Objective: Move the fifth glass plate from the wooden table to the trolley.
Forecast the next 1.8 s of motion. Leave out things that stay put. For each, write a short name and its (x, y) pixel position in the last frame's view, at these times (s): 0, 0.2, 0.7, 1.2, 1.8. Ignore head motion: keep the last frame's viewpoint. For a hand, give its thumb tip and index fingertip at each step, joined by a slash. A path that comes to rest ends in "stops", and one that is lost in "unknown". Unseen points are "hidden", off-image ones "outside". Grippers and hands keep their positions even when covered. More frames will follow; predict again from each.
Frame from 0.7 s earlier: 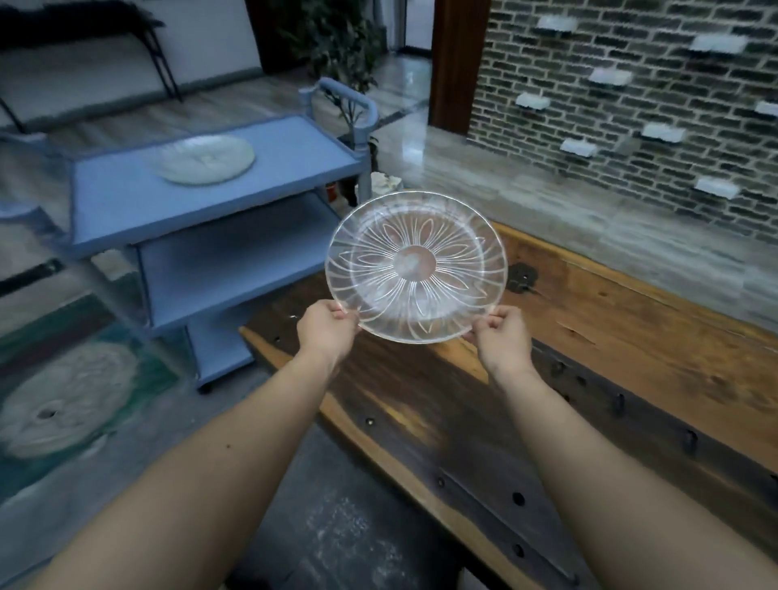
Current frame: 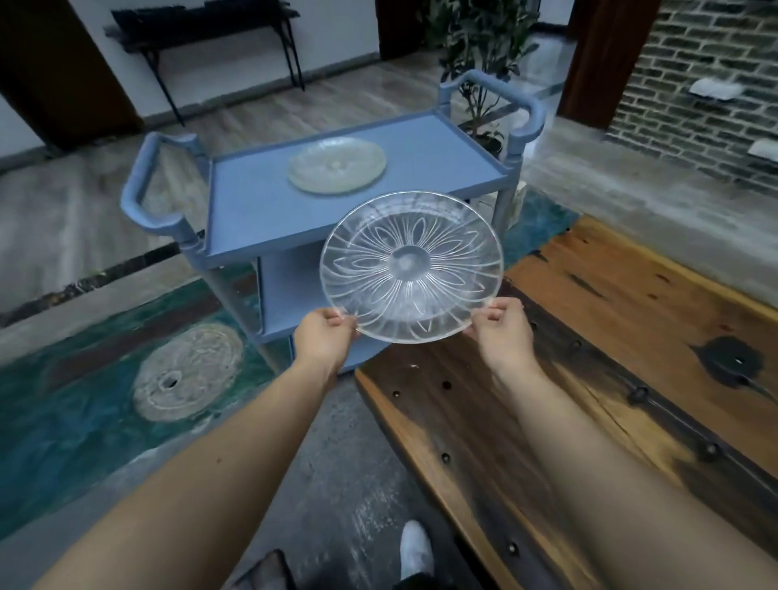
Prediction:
clear glass plate with flower pattern: (411, 265) (394, 235) (348, 176) (314, 145) (324, 153)
left hand: (352, 321)/(352, 323) (338, 285)/(338, 286) (299, 216)/(299, 215) (279, 173)/(278, 171) (289, 167)/(286, 174)
right hand: (477, 310)/(484, 308) (454, 276)/(460, 273) (398, 212)/(402, 207) (354, 172)/(358, 173) (356, 173)/(364, 179)

